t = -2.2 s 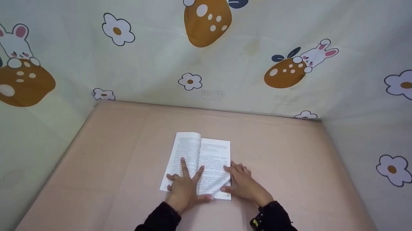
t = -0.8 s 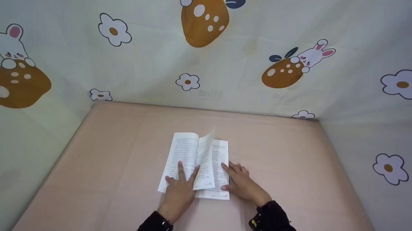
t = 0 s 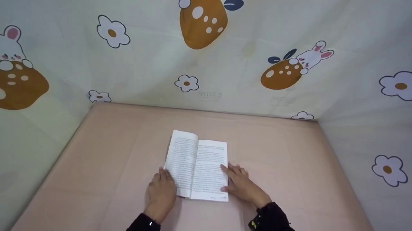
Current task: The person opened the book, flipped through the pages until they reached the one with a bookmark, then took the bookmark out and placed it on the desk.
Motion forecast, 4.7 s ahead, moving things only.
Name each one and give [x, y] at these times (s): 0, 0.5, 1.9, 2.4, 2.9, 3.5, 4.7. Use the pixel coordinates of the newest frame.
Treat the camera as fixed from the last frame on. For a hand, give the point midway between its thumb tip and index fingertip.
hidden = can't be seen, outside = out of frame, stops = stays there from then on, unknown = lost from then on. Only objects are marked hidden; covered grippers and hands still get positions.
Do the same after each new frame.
left hand: [164, 179] [175, 175] [206, 182] [207, 182] [207, 184] [206, 185] [183, 177]

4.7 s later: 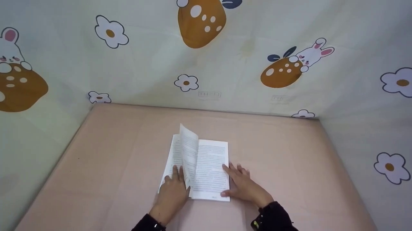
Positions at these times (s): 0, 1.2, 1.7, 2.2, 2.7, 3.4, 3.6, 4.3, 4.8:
left hand: [184, 177] [178, 174] [193, 175] [204, 182] [207, 184] [207, 184] [206, 184] [205, 184] [198, 181]

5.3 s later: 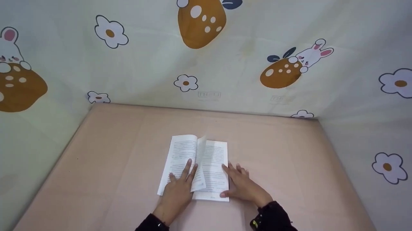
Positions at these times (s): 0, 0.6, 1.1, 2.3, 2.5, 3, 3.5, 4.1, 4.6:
left hand: [192, 177] [180, 179] [167, 177] [167, 176] [168, 178] [175, 176] [190, 177] [202, 182] [202, 183]

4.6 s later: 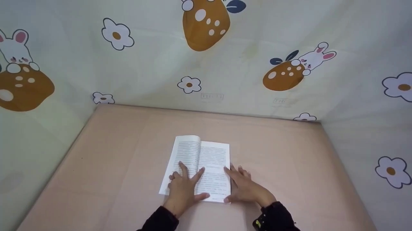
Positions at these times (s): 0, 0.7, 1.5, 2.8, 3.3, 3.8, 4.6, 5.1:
left hand: [204, 184] [205, 185] [204, 187] [180, 178] [169, 173] [178, 177] [198, 180] [205, 183]

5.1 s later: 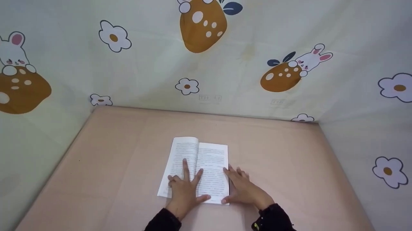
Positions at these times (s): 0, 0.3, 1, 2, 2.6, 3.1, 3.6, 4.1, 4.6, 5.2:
left hand: [204, 185] [203, 185] [208, 192] [202, 184] [185, 178] [167, 183] [178, 180] [190, 179] [201, 188] [202, 191]

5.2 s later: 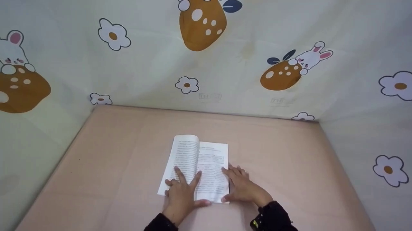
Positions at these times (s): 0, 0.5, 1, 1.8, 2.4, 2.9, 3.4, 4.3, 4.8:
orange and yellow bookmark: hidden hidden [204, 171] [204, 171] [204, 171] [204, 171] [202, 170] [253, 175] [255, 176]
left hand: [202, 189] [200, 187] [194, 180] [173, 177] [181, 177] [188, 181] stops
right hand: [219, 185] [223, 180] [220, 184] [220, 184] [220, 185] [209, 181] [200, 180] [260, 189] [261, 189]

